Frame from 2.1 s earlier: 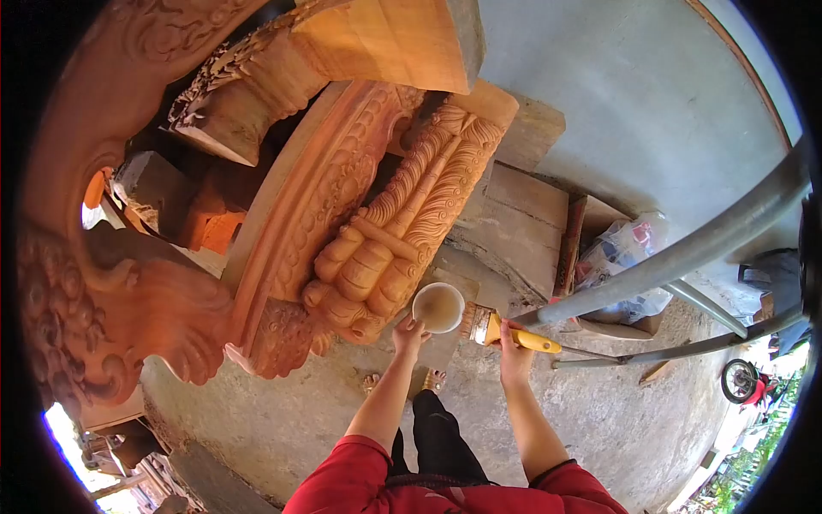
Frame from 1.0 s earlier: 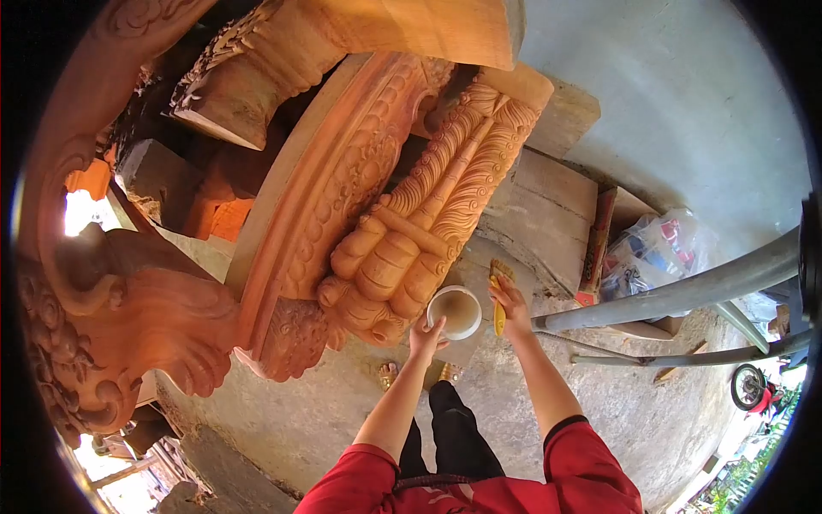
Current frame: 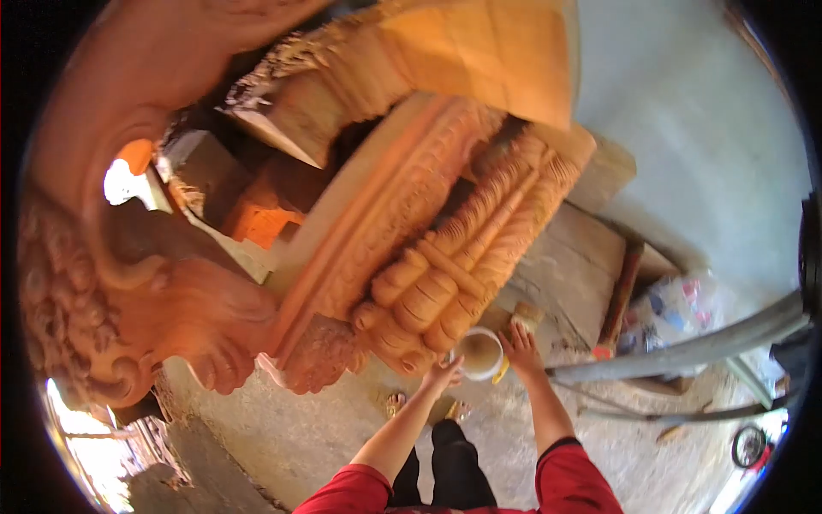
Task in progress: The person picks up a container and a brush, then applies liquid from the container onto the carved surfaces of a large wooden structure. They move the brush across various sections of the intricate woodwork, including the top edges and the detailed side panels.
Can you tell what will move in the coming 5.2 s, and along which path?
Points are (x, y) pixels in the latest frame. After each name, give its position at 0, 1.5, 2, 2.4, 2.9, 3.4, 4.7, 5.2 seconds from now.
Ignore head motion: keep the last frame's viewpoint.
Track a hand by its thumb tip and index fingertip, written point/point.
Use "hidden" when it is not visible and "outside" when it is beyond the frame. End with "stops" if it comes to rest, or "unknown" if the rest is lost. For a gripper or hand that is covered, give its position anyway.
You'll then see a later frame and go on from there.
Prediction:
stained container with a brush in it: hidden hidden hidden hidden hidden (106, 466) (99, 415) hidden
left hand: (463, 358)/(450, 349) (200, 381)/(217, 373) unknown
right hand: (511, 350)/(502, 333) (591, 318)/(609, 282) (398, 479)/(446, 433) outside outside outside unknown

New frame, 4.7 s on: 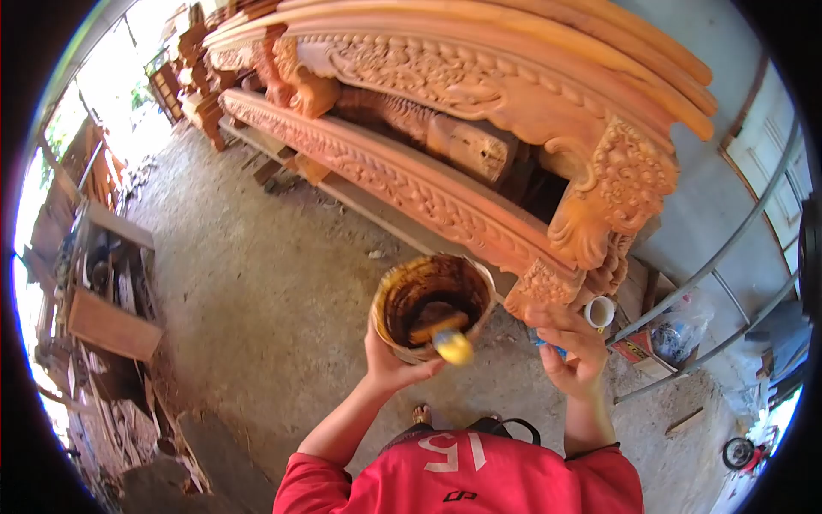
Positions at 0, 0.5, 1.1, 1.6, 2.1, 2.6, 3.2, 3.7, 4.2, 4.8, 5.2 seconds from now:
white plastic cup: (600, 312) (600, 312) (600, 312) (600, 312) (600, 312) (600, 312) (600, 312) (600, 312) (600, 312) (600, 314) (589, 335)
wide yellow-handled paintbrush: (612, 306) (612, 306) (612, 306) (612, 306) (612, 306) (612, 306) (612, 306) (612, 306) (612, 306) (613, 310) (649, 330)
stained container with a brush in it: (433, 308) (507, 13) outside outside stops
left hand: (445, 364)/(401, 289) (536, 20)/outside outside outside (299, 226)/(299, 234) (275, 235)/(280, 238) (448, 286)/(442, 282) (543, 339)/(531, 330) (569, 331)/(562, 336) (591, 323)/(591, 322) (574, 339)/(571, 338)
right hand: (545, 341)/(540, 332) (644, 265)/(642, 264) (695, 197)/(684, 198) (693, 200)/(677, 197) (465, 149)/(469, 132) (427, 170)/(444, 140) (588, 287)/(593, 285) (597, 336)/(595, 338) (604, 328)/(607, 330) (614, 328)/(610, 331) (653, 348)/(652, 350)

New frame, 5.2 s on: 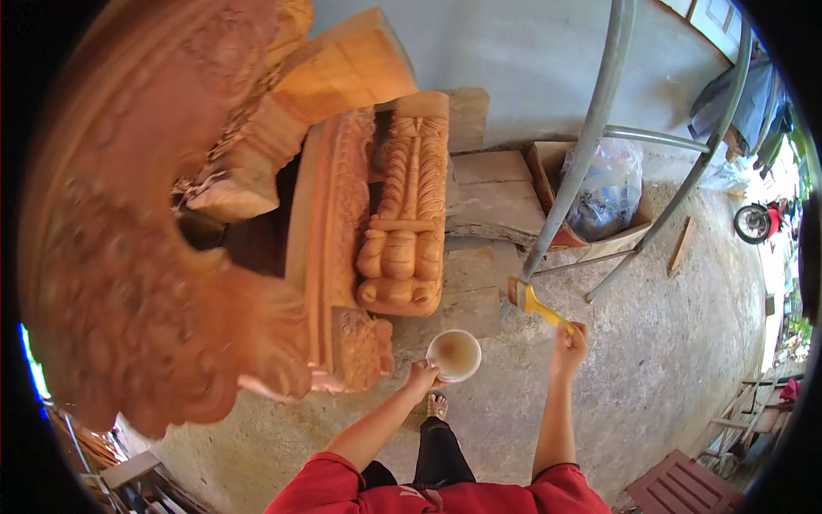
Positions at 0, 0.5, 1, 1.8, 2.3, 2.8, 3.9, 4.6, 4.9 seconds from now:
white plastic cup: (453, 356) (365, 476) outside (206, 492) (186, 451) (154, 432) (141, 430) (134, 425) (116, 412)
wide yellow-handled paintbrush: (538, 307) (451, 465) outside (207, 478) (114, 455) (72, 398) (81, 415) (77, 421) (75, 383)
left hand: (439, 369)/(439, 364) (350, 477)/(355, 467) outside/(255, 503) (210, 502)/(211, 483) (189, 466)/(194, 448) (156, 443)/(162, 427) (142, 441)/(153, 434) (136, 438)/(146, 430) (119, 424)/(126, 414)
right hand: (563, 325)/(563, 327) (472, 454)/(469, 453) outside (171, 471)/(181, 471) unknown

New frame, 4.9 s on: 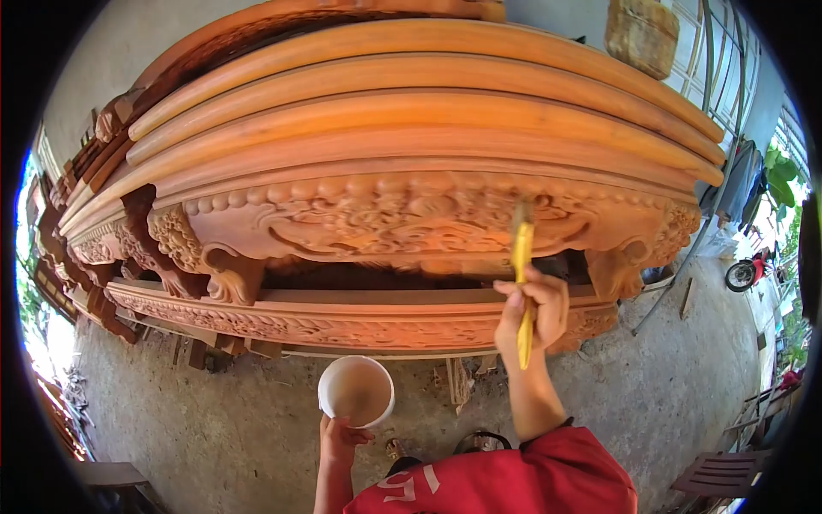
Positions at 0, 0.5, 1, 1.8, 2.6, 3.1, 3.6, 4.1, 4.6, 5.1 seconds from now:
white plastic cup: (356, 393) (312, 378) (324, 365) (370, 370) (483, 356) (520, 344) (524, 348) (524, 357) (530, 355) (522, 355)
wide yellow-handled paintbrush: (523, 272) (476, 255) (608, 204) (666, 212) (687, 228) (736, 254) (658, 304) (662, 290) (637, 327) (661, 304)
left hand: (343, 417)/(349, 402) (293, 400)/(303, 383) (301, 382)/(316, 376) (348, 387)/(361, 380) (469, 378)/(470, 371) (509, 365)/(503, 355) (514, 367)/(510, 358) (513, 377)/(511, 369) (520, 373)/(519, 369) (512, 374)/(511, 369)
right hand: (515, 288)/(521, 284) (529, 272)/(505, 258) (603, 206)/(610, 200) (702, 237)/(693, 228) (713, 239)/(703, 231) (746, 269)/(745, 264) (657, 322)/(663, 310) (661, 306)/(666, 292) (630, 324)/(632, 308) (655, 300)/(662, 287)

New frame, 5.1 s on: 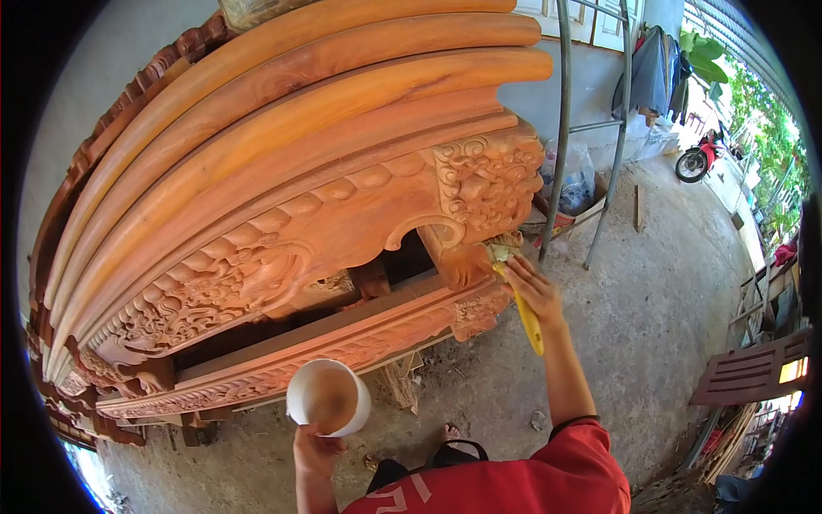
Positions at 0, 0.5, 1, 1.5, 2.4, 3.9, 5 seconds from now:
white plastic cup: (327, 398) (310, 384) (307, 378) (314, 382) (281, 417) (318, 424) (346, 423)
wide yellow-handled paintbrush: (516, 288) (484, 315) (497, 311) (477, 326) (410, 338) (436, 359) (415, 381)
left hand: (309, 423)/(324, 412) (292, 405)/(304, 396) (286, 400)/(297, 385) (295, 402)/(307, 390) (269, 434)/(281, 426) (312, 438)/(315, 431) (344, 437)/(337, 427)
right hand: (507, 283)/(507, 266) (485, 315)/(482, 303) (494, 306)/(495, 299) (473, 326)/(476, 310) (407, 334)/(411, 319) (433, 357)/(434, 351) (415, 382)/(426, 370)

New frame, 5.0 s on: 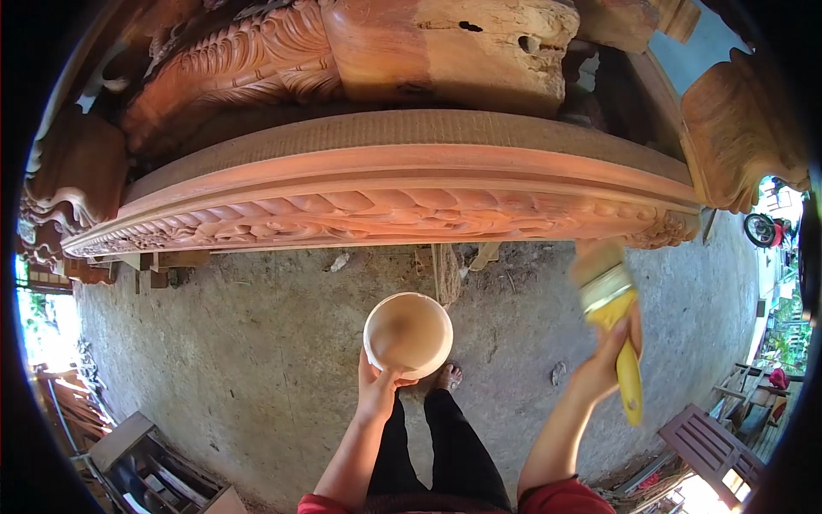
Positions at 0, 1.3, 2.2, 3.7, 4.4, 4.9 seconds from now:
white plastic cup: (407, 335) (378, 364) (373, 364) (231, 366) (211, 351) (219, 346)
wide yellow-handled paintbrush: (614, 319) (474, 295) (545, 270) (232, 280) (427, 295) (268, 280)
left hand: (401, 363)/(384, 337) (376, 393)/(380, 373) (372, 394)/(376, 374) (229, 389)/(237, 374) (207, 375)/(214, 358) (214, 368)/(223, 354)
right hand: (624, 323)/(636, 305) (456, 281)/(465, 268) (534, 251)/(544, 240) (222, 277)/(214, 261) (427, 297)/(441, 285) (256, 273)/(255, 269)

